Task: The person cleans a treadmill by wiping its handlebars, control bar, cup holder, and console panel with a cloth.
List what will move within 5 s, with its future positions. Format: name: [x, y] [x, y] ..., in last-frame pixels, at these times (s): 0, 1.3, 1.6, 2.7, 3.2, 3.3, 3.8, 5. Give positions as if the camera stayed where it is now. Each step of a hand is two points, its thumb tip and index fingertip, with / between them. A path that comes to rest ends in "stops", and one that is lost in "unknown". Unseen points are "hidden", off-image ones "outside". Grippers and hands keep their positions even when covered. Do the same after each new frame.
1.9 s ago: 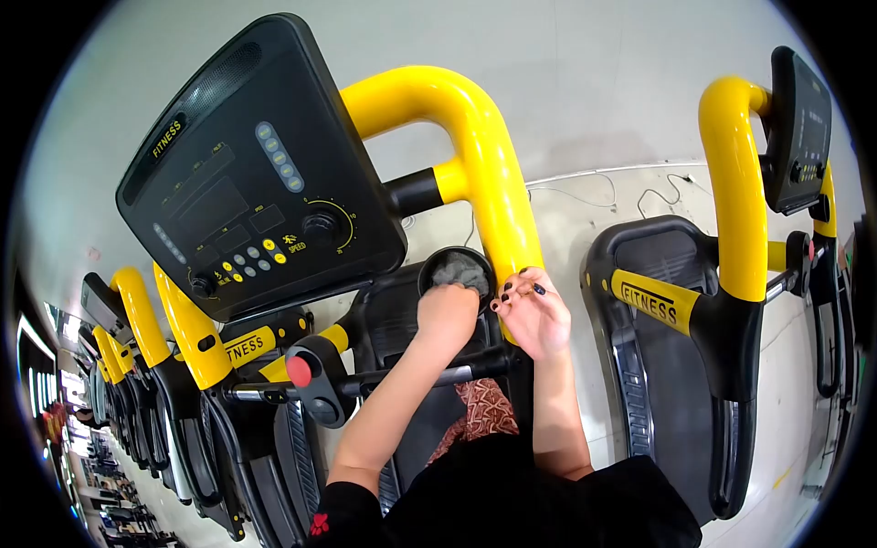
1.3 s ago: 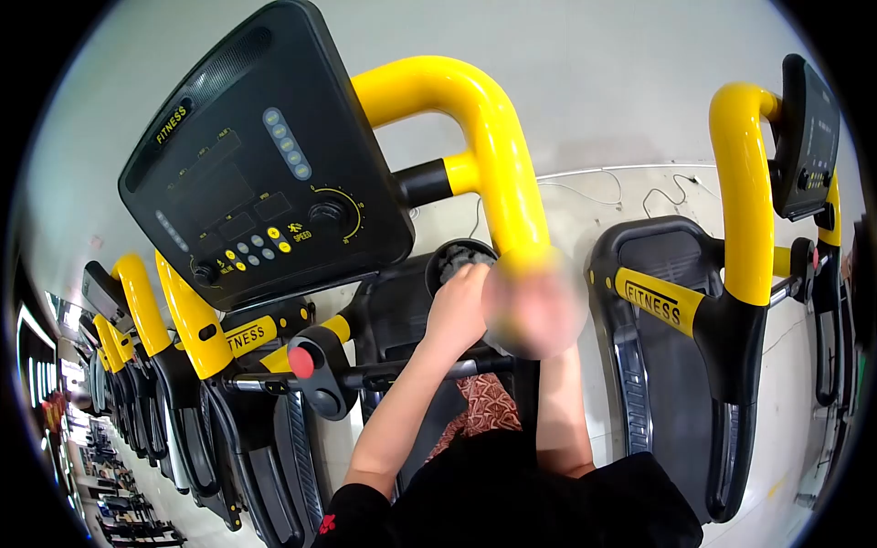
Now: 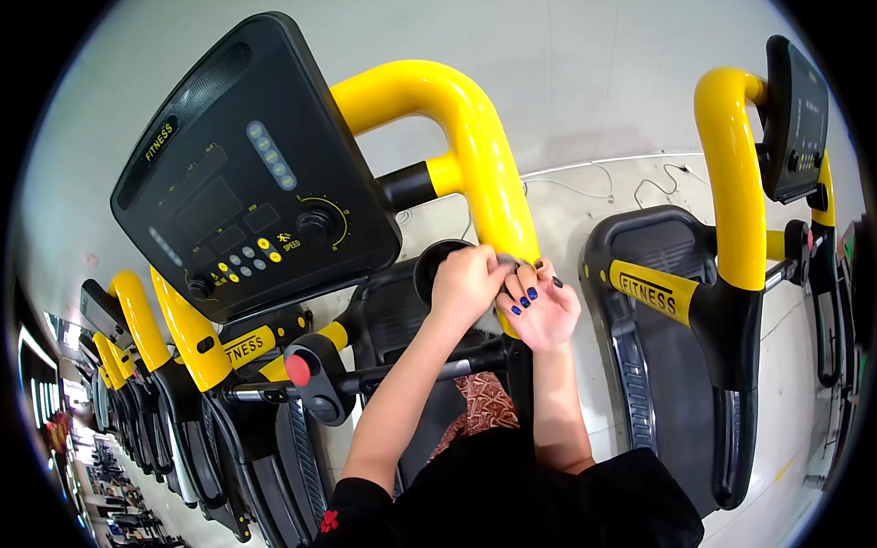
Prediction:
gray cleaning cloth: [506, 263] [445, 257] [446, 270] [444, 290] [453, 286] [451, 294] [389, 319] [227, 353]
left hand: [507, 263]/[489, 268] [461, 260]/[459, 237] [437, 243]/[440, 237] [444, 312]/[447, 294] [452, 298]/[439, 277] [449, 311]/[429, 283] [378, 357]/[368, 336] [215, 347]/[209, 339]
right hand: [558, 283]/[544, 269] [559, 281]/[542, 265] [554, 278]/[540, 263] [521, 284]/[511, 272] [515, 285]/[510, 273] [508, 289]/[504, 277] [413, 340]/[395, 299] [240, 336]/[241, 328]

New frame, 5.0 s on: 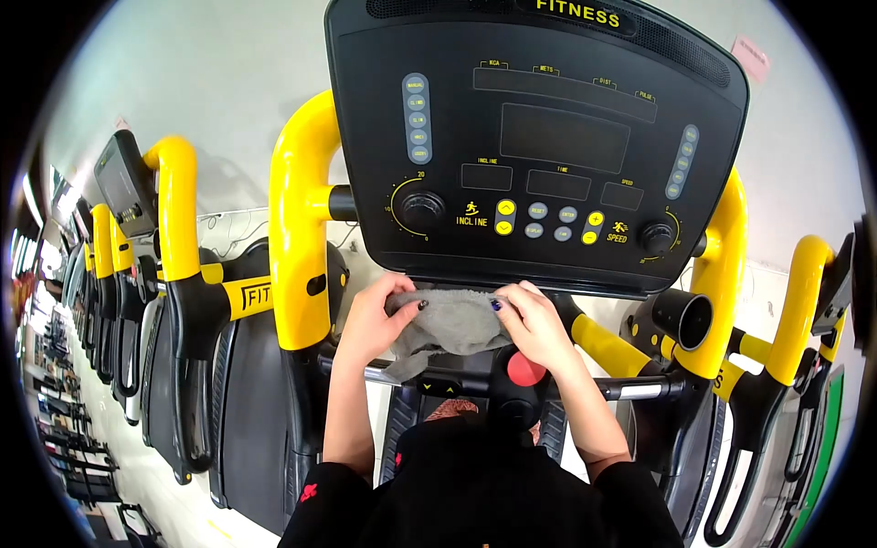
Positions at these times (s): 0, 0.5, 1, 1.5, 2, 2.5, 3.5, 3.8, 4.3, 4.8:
gray cleaning cloth: [449, 325] [441, 278] [426, 285] [417, 288] [520, 293] [581, 304] [562, 297] [520, 286] [478, 287] [476, 295]
left hand: [415, 307]/[408, 292] [414, 278]/[419, 266] [421, 288]/[421, 272] [477, 285]/[477, 276] [592, 295]/[591, 286] [641, 298]/[641, 290] [545, 296]/[553, 283] [492, 294]/[500, 277] [426, 284]/[430, 271] [436, 287]/[440, 271]
right hand: [497, 310]/[497, 300] [475, 281]/[474, 269] [441, 285]/[434, 271] [493, 292]/[492, 276] [599, 302]/[604, 283] [652, 300]/[656, 286] [572, 300]/[575, 282] [518, 292]/[520, 279] [438, 284]/[442, 275] [454, 291]/[453, 272]

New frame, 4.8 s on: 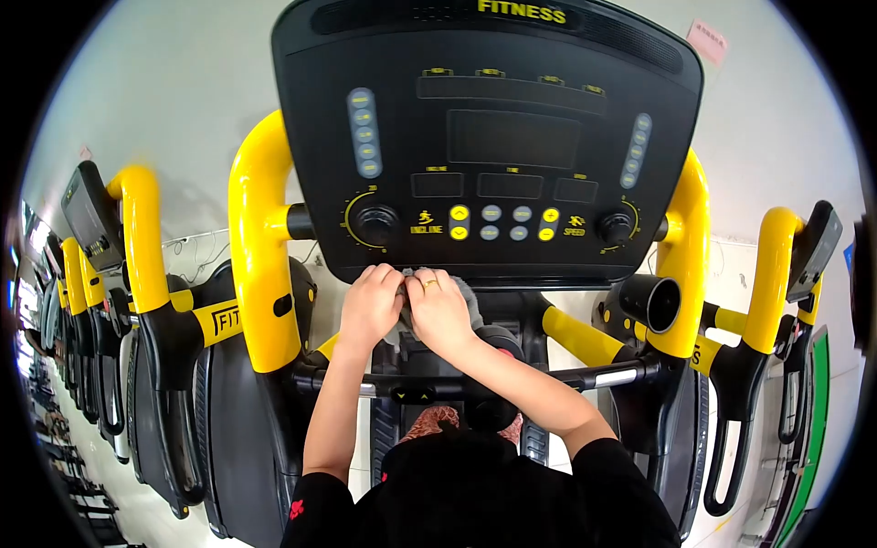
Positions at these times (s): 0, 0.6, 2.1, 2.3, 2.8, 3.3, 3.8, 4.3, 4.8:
gray cleaning cloth: [438, 301] [504, 300] [385, 301] [378, 311] [533, 306] [593, 311] [631, 302] [629, 281] [619, 281]
left hand: [398, 297]/[401, 282] [549, 293]/[552, 282] [351, 309]/[346, 302] [366, 300]/[365, 286] [517, 295]/[523, 281] [580, 296]/[587, 282] [624, 308]/[624, 287] [588, 292]/[599, 271] [546, 286]/[557, 276]
right hand: [416, 300]/[414, 282] [558, 296]/[559, 281] [372, 295]/[372, 286] [401, 297]/[395, 285] [545, 295]/[542, 280] [607, 296]/[604, 283] [632, 283]/[632, 275] [635, 258]/[646, 238] [622, 252]/[632, 240]

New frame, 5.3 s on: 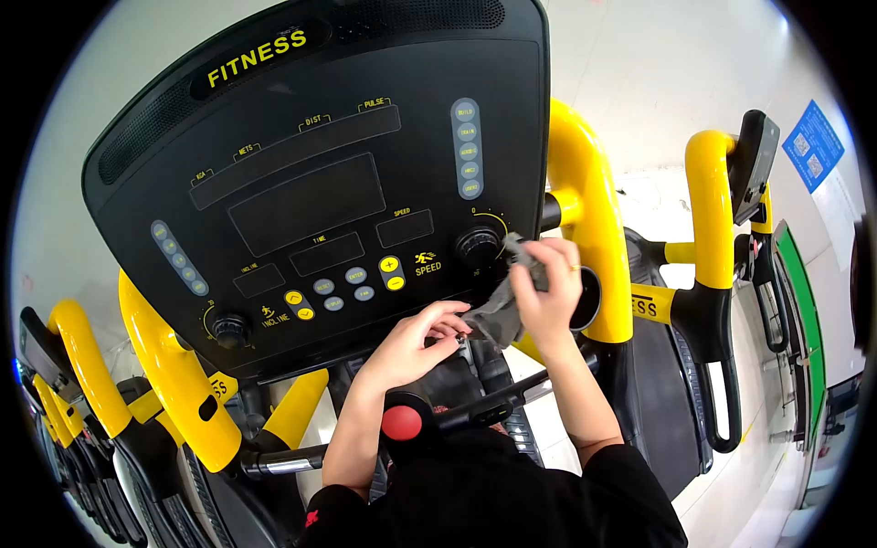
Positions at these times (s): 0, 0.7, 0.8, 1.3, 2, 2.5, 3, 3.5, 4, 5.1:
gray cleaning cloth: [502, 304] [507, 288] [499, 296] [481, 327] [471, 291] [526, 290] [522, 305] [513, 321] [506, 335] [491, 277]
left hand: [455, 342]/[466, 306] [473, 323]/[473, 274] [470, 321]/[471, 271] [478, 324]/[471, 279] [470, 330]/[462, 286] [509, 365]/[490, 310] [521, 344]/[513, 333] [521, 357]/[514, 341] [507, 354]/[499, 346] [453, 245]/[442, 234]
right hand: [513, 267]/[520, 249] [521, 243]/[524, 225] [509, 253]/[512, 234] [457, 263]/[449, 252] [478, 219]/[479, 209] [531, 254]/[541, 242] [521, 255]/[528, 244] [515, 262]/[524, 253] [502, 263]/[514, 251] [525, 233]/[529, 221]

